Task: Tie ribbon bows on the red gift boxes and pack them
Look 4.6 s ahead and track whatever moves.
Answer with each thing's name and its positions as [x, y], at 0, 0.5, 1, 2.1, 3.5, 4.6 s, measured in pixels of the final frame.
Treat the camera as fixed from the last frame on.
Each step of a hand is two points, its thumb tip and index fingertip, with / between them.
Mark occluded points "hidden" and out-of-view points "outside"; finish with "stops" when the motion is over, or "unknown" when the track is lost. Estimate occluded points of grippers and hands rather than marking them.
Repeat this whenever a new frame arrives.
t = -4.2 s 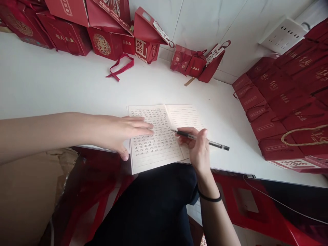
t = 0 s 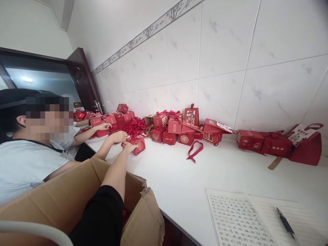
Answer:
black pen: [290, 229] [290, 229] [290, 229] [290, 229] outside outside
red gift box: hidden [144, 143] hidden outside [276, 238] outside
red satin ribbon: hidden hidden hidden [265, 229] [257, 213] [247, 228]

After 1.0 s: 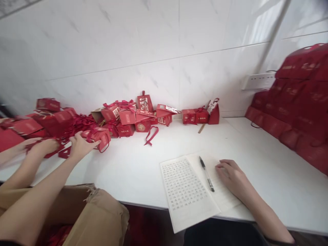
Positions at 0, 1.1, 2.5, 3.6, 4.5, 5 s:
black pen: [207, 174] [207, 174] [236, 185] [232, 160] [244, 171] [244, 171]
red gift box: hidden [195, 193] [188, 179] [181, 195] stops
red satin ribbon: hidden [189, 175] [184, 168] [178, 181] [180, 179] [180, 176]
right hand: [217, 167]/[217, 170] [207, 172]/[203, 177] [238, 191]/[231, 183] [228, 161]/[224, 164] [201, 174]/[205, 182] [251, 170]/[255, 179]

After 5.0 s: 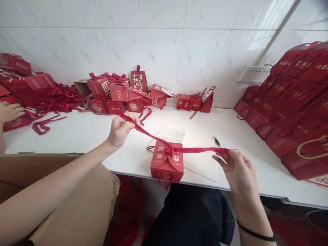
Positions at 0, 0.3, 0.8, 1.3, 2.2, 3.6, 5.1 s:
red gift box: [167, 163] [167, 163] [167, 163] [162, 170] [163, 169] [165, 167] [161, 163]
red satin ribbon: [169, 150] [166, 149] [168, 104] [171, 164] [167, 164] [168, 161] [156, 141]
left hand: [135, 124]/[133, 127] [128, 103]/[127, 106] [163, 88]/[154, 98] [168, 148]/[156, 150] [162, 153]/[159, 153] [162, 149]/[161, 151] [131, 113]/[134, 117]
right hand: [228, 149]/[229, 156] [237, 122]/[231, 129] [175, 75]/[172, 91] [172, 142]/[166, 148] [169, 151]/[169, 158] [170, 150]/[168, 153] [164, 152]/[163, 154]

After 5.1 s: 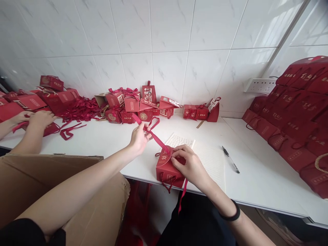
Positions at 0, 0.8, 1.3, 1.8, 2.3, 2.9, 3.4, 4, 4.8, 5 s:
red satin ribbon: [165, 148] [171, 152] [175, 154] [176, 152] [168, 128] [171, 115] [171, 113] [170, 116] [166, 120] [165, 123]
left hand: [143, 122]/[146, 126] [146, 121]/[148, 127] [147, 120]/[150, 126] [150, 115]/[157, 118] [160, 120]/[163, 120] [169, 106]/[172, 118] [176, 123]/[179, 121] [172, 117]/[169, 127] [167, 115]/[168, 121] [164, 114]/[164, 121]
right hand: [173, 158]/[172, 160] [217, 145]/[215, 148] [265, 142]/[266, 148] [224, 120]/[226, 126] [173, 112]/[174, 112] [178, 106]/[182, 109] [169, 109]/[175, 112] [168, 111]/[176, 94] [171, 111]/[174, 115] [172, 121]/[173, 124]

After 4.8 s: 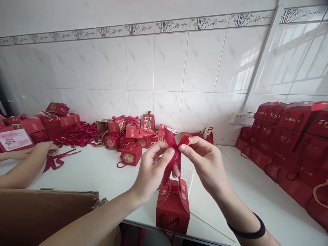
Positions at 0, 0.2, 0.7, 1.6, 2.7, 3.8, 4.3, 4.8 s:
red gift box: [173, 208] [173, 208] [173, 208] [173, 208] [173, 208] [173, 208] [173, 216] [173, 216]
left hand: [174, 148]/[175, 153] [172, 147]/[171, 153] [172, 148]/[171, 155] [172, 150]/[171, 156] [175, 153]/[178, 159] [176, 153]/[179, 153] [173, 150]/[177, 153] [174, 149]/[177, 157]
right hand: [179, 146]/[181, 150] [181, 155]/[181, 158] [179, 163]/[176, 164] [183, 160]/[175, 152] [181, 162]/[180, 152] [184, 146]/[186, 139] [183, 141]/[186, 135] [184, 141]/[188, 137]

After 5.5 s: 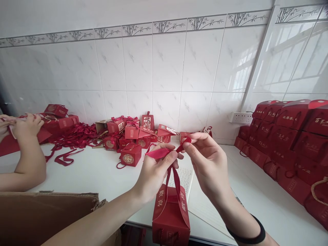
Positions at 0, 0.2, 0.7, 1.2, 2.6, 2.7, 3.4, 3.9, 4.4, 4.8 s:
red satin ribbon: [173, 154] [175, 154] [179, 154] [179, 171] [175, 179] [175, 179] [180, 155] [180, 174] [175, 193] [173, 197]
left hand: [176, 151]/[175, 150] [176, 152]/[175, 150] [177, 154]/[176, 152] [181, 158]/[179, 163] [175, 161]/[171, 167] [175, 161]/[171, 167] [169, 149]/[172, 147] [151, 167]/[149, 168] [134, 179]/[129, 181] [129, 185]/[125, 186]
right hand: [186, 143]/[189, 139] [189, 144]/[193, 141] [195, 146]/[195, 144] [190, 181]/[189, 186] [185, 188]/[182, 195] [185, 187]/[181, 194] [204, 154]/[205, 158] [227, 163]/[231, 170] [249, 189]/[255, 196] [248, 199]/[255, 206]

